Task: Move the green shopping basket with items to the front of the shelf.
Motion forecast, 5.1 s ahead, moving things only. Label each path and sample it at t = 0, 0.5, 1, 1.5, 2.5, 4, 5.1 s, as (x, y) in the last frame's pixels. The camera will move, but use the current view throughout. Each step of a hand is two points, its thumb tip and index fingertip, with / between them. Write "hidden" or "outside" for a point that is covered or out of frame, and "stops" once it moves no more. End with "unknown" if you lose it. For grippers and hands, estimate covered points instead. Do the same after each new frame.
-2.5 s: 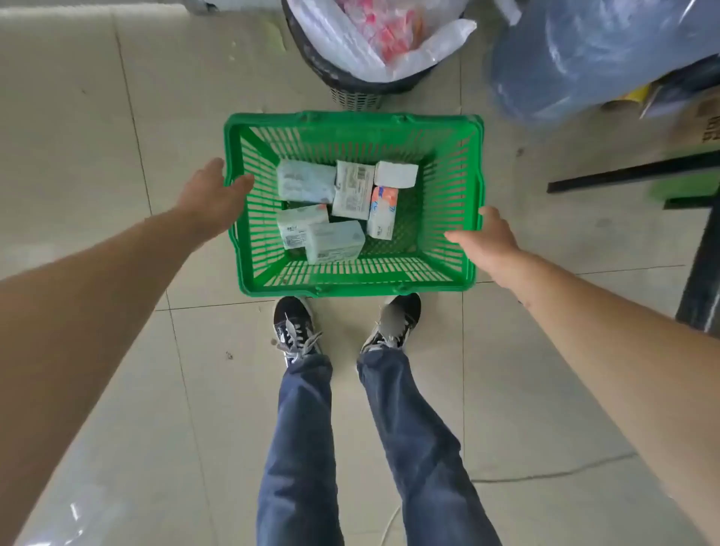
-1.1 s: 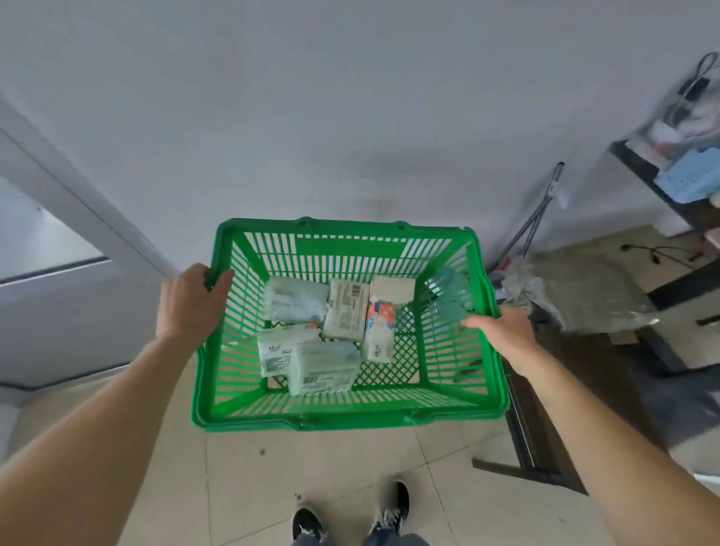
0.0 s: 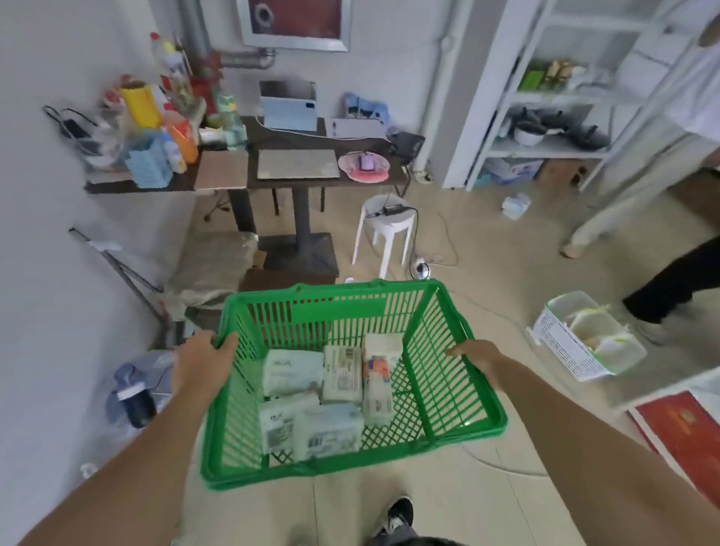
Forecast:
green shopping basket: (349, 381) (462, 375) (491, 340) (534, 301) (581, 234) (606, 164) (633, 135)
left hand: (236, 334)/(223, 360) (377, 305)/(364, 311) (418, 272)/(408, 272) (473, 242)/(465, 241) (526, 192)/(522, 187) (566, 137)/(565, 136) (597, 115)/(592, 115)
right hand: (443, 353)/(459, 351) (555, 397)/(568, 406) (579, 369)/(595, 376) (614, 335)/(627, 343) (646, 259)/(653, 264) (654, 178)/(656, 185) (672, 147)/(674, 150)

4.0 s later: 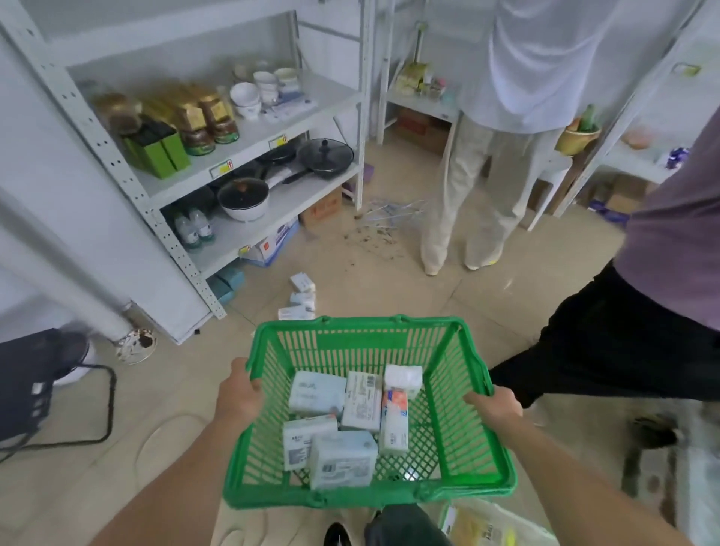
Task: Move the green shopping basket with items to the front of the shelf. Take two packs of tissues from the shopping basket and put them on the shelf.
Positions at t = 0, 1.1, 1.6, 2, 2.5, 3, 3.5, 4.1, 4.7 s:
green shopping basket: (367, 412) (372, 212) (361, 172) (353, 158) (349, 186) (345, 225) (338, 242) stops
white tissue pack with red trim: (305, 439) (305, 439) (305, 439) (305, 439) (305, 439) (305, 439) (305, 439) (305, 439) (331, 271)
white tissue pack with blue trim: (343, 458) (343, 458) (343, 458) (343, 458) (343, 458) (343, 458) (343, 458) (343, 458) (340, 271)
left hand: (254, 378)/(253, 367) (302, 196)/(295, 197) (298, 177)/(290, 176) (299, 174)/(291, 175) (309, 206)/(304, 207) (312, 243)/(309, 242) (309, 257)/(304, 257) (334, 264)/(326, 259) (334, 278)/(321, 272)
right hand: (464, 398)/(475, 406) (431, 210)/(436, 214) (406, 159)/(411, 160) (391, 140)/(395, 144) (375, 167)/(379, 168) (368, 208)/(374, 207) (367, 227)/(370, 229) (348, 252)/(339, 252) (347, 268)/(335, 266)

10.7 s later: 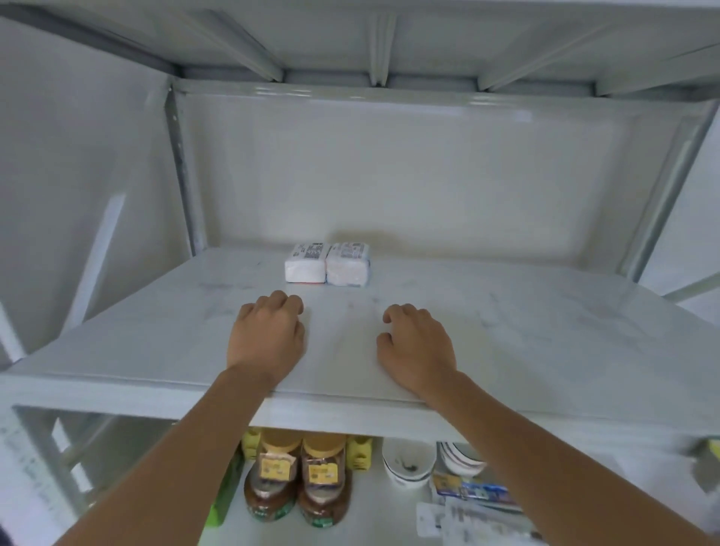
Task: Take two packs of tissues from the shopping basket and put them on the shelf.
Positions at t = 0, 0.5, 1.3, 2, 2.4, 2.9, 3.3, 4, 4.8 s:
left hand: (288, 322)/(293, 311) (316, 476)/(304, 455) outside outside outside outside outside outside outside
right hand: (391, 331)/(387, 320) (468, 510)/(465, 467) outside outside outside outside outside outside outside

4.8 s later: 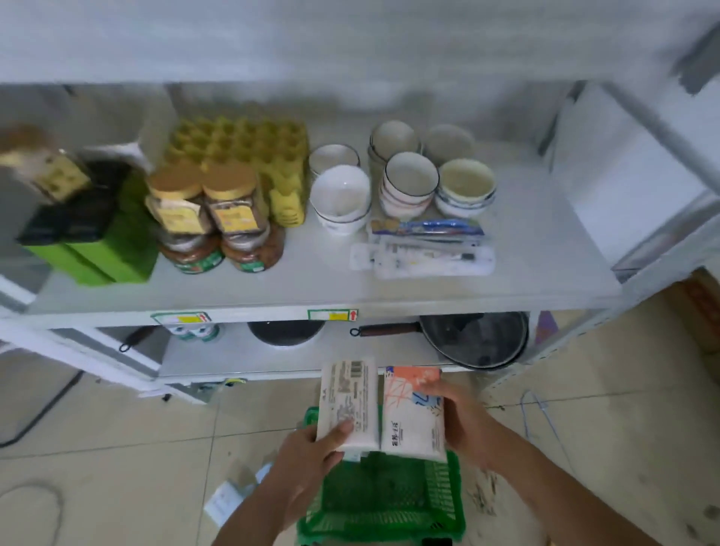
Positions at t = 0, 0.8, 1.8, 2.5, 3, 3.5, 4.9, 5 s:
white tissue pack with barcode: (349, 403) hidden outside outside outside outside hidden hidden
orange and white tissue pack: (413, 412) (302, 205) outside outside outside outside outside hidden
left hand: (354, 438)/(348, 438) (64, 318)/(153, 286) outside outside outside outside (281, 374)/(278, 338) (303, 403)/(298, 381)
right hand: (411, 391)/(399, 395) (307, 133)/(282, 154) outside outside outside outside (349, 362)/(360, 349) (369, 388)/(379, 391)

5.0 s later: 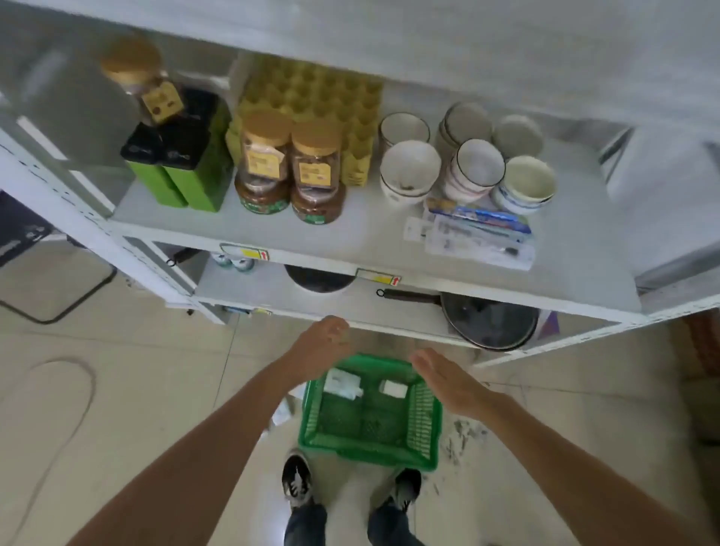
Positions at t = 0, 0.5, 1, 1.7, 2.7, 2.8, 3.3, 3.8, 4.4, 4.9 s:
pale blue tissue pack: (343, 384) (343, 384) (343, 384) (341, 384) (350, 417) (352, 419) (350, 417) (361, 393) (369, 368) (382, 250)
orange and white tissue pack: (394, 388) (394, 388) (394, 388) (383, 399) (381, 403) (381, 404) (392, 395) (422, 371) (504, 391) outside
left hand: (351, 352)/(346, 333) (353, 444)/(350, 442) (357, 413)/(358, 416) (350, 384)/(340, 394) (356, 426)/(349, 419) (356, 429)/(349, 420) (353, 430)/(346, 415) (366, 406)/(357, 391) (376, 377)/(345, 348) (413, 272)/(366, 234)
right hand: (411, 351)/(410, 354) (411, 401)/(415, 408) (404, 381)/(402, 388) (384, 410)/(401, 399) (379, 419)/(384, 417) (378, 420)/(381, 419) (390, 406)/(389, 406) (415, 370)/(409, 374) (458, 343)/(440, 346) (528, 245)/(509, 246)

